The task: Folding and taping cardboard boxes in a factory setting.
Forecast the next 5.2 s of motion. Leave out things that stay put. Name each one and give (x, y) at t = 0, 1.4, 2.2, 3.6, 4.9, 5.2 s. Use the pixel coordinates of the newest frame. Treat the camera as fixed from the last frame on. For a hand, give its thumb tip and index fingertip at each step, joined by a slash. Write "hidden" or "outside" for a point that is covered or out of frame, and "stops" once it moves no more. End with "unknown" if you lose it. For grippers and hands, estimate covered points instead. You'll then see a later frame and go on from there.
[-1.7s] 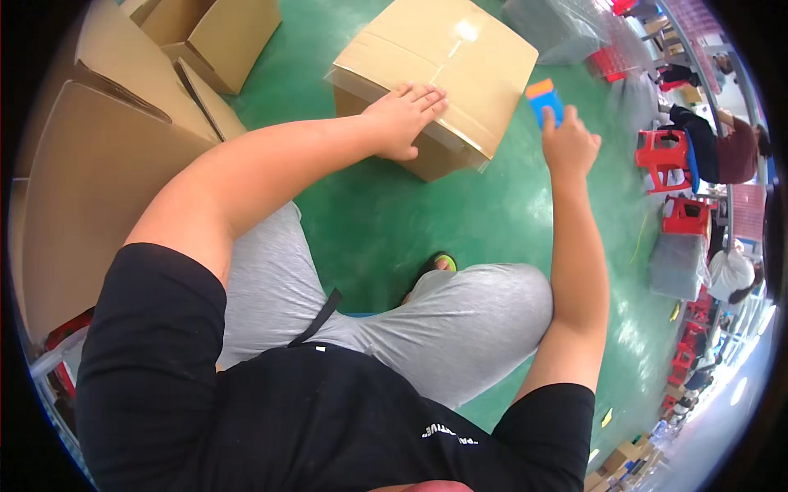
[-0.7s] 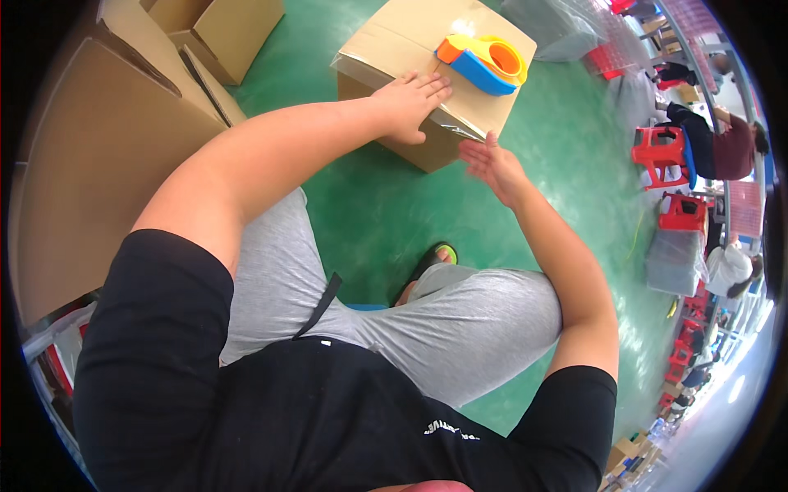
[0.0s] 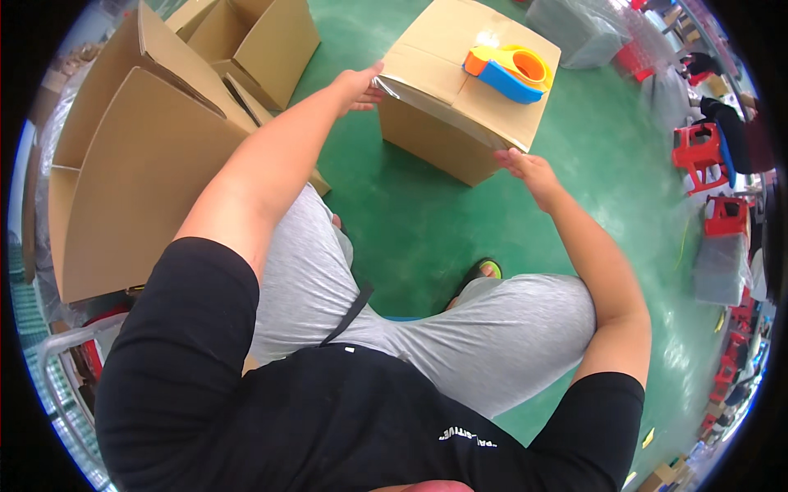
blue and orange tape dispenser: (508, 73) (508, 73) (508, 73) (594, 54) (590, 112) (576, 116)
taped cardboard box: (465, 92) (456, 87) (459, 80) (483, 105) (446, 63) (446, 67)
left hand: (381, 62)/(382, 86) (374, 83)/(347, 105) (440, 132)/(431, 128) (457, 187)/(441, 190) (480, 137)/(470, 119) (419, 110)/(438, 62)
right hand: (510, 150)/(497, 154) (467, 158)/(466, 149) (482, 168)/(482, 170) (590, 74)/(596, 71) (595, 148)/(619, 117) (592, 151)/(607, 116)

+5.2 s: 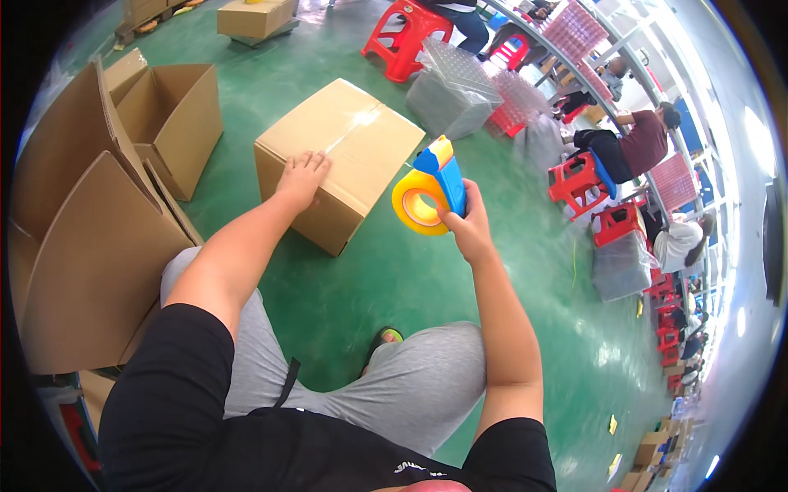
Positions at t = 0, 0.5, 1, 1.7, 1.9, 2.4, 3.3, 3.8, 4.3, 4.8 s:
blue and orange tape dispenser: (431, 188) (422, 191) (396, 199) (393, 209) (420, 233) (410, 258) (393, 254) (417, 260) (451, 287) (461, 290)
taped cardboard box: (335, 160) (365, 192) (359, 200) stops
left hand: (313, 200)/(327, 159) (357, 241)/(370, 204) (372, 181)/(376, 186) (339, 169)/(340, 177) (278, 158)/(275, 164) (274, 176)/(269, 179) (278, 171)/(268, 161) (332, 246)/(360, 210) (330, 240)/(359, 211) unknown
right hand: (442, 212)/(453, 183) (434, 211)/(441, 182) (409, 222)/(415, 187) (403, 235)/(415, 203) (435, 254)/(439, 224) (427, 275)/(431, 250) (412, 262)/(412, 243) (434, 283)/(436, 254) (471, 306)/(465, 278) (476, 309)/(475, 282)

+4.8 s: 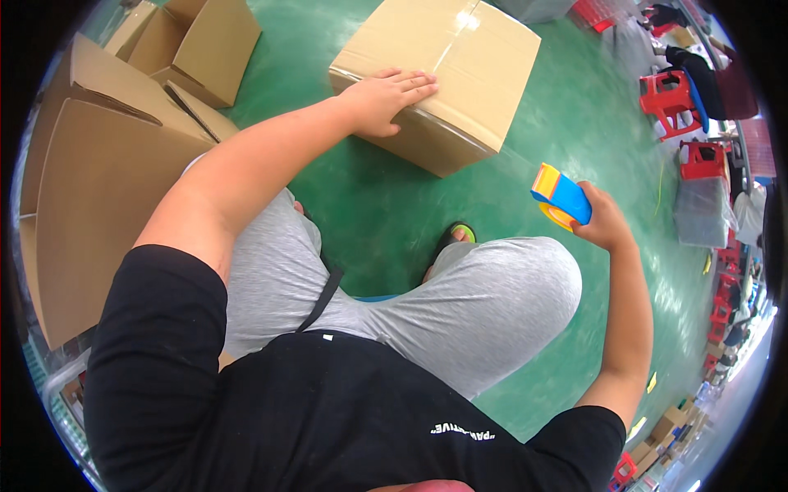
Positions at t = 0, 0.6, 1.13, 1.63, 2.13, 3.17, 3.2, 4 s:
blue and orange tape dispenser: (561, 197) (514, 183) (484, 64) (475, 67) stops
taped cardboard box: (436, 84) (436, 84) (436, 84) (436, 84) (436, 84) (432, 79) (429, 81) (420, 73)
right hand: (577, 225)/(579, 189) (500, 181)/(517, 165) (493, 84)/(508, 63) (515, 124)/(477, 157) (474, 138)/(460, 149) (478, 137)/(467, 146) (481, 141)/(470, 148) (494, 148)/(502, 169)

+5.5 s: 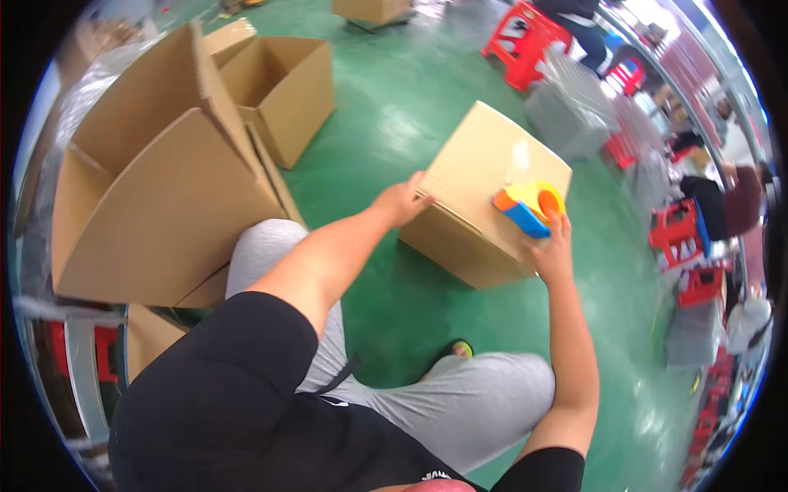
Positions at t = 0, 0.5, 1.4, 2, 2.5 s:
blue and orange tape dispenser: (529, 207) (558, 226) (645, 203) (599, 219) (579, 213)
taped cardboard box: (485, 197) (483, 195) (520, 104) (450, 278) (442, 285)
left hand: (438, 200)/(424, 173) (380, 202)/(392, 194) (340, 43)/(361, 46) (439, 232)/(446, 187) (398, 390)/(398, 389)
right hand: (529, 243)/(553, 213) (544, 232)/(548, 241) (631, 230)/(636, 222) (597, 248)/(597, 239) (579, 243)/(583, 232)

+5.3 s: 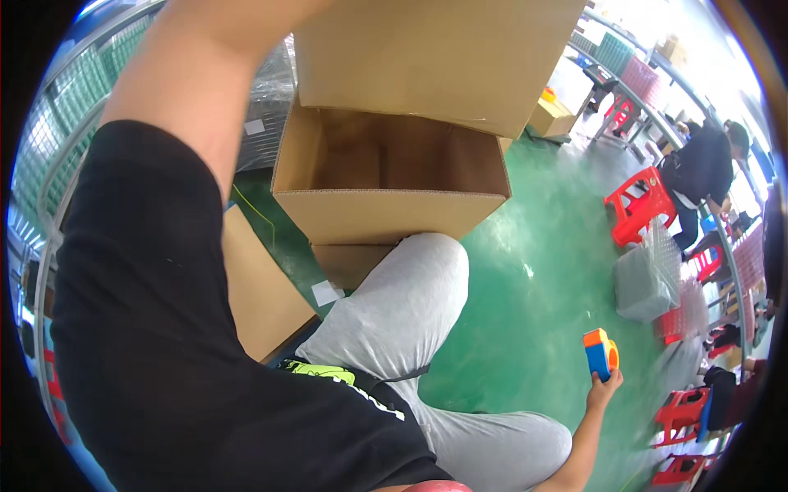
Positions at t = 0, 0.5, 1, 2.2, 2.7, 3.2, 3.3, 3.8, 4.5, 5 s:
blue and orange tape dispenser: (601, 354) (598, 349) (597, 358) (583, 365) (580, 372) (576, 355) (582, 357) (588, 359) (584, 352) (590, 352)
taped cardboard box: (431, 59) (450, 27) outside (462, 56) (473, 76) stops
untaped folding cardboard box: (261, 289) (261, 289) (261, 289) (261, 289) (261, 289) (261, 289) (261, 289) (257, 300) (225, 308) (591, 270)
right hand: (595, 374)/(609, 365) (594, 368)/(608, 358) (594, 380)/(609, 369) (580, 389)/(596, 376) (581, 391)/(597, 376) (582, 375)/(593, 363) (586, 376)/(598, 363) (588, 380)/(601, 369) (584, 375)/(599, 362) (590, 375)/(603, 363)

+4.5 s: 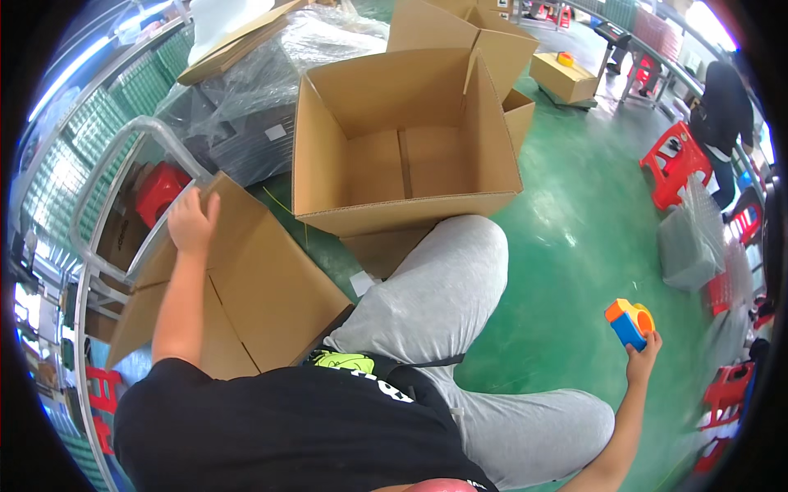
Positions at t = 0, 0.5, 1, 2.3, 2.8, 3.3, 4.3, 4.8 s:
blue and orange tape dispenser: (629, 323) (636, 323) (700, 364) (695, 426) (706, 387) (707, 362) (628, 284) (724, 336)
untaped folding cardboard box: (234, 293) (523, 230) hidden (638, 317) (631, 296) (614, 314) (616, 331) (619, 360)
right hand: (631, 349)/(646, 334) (637, 350)/(651, 335) (675, 376)/(687, 379) (692, 406)/(686, 418) (710, 394)/(706, 397) (685, 379)/(692, 382) (609, 310)/(627, 306) (705, 331)/(709, 345)

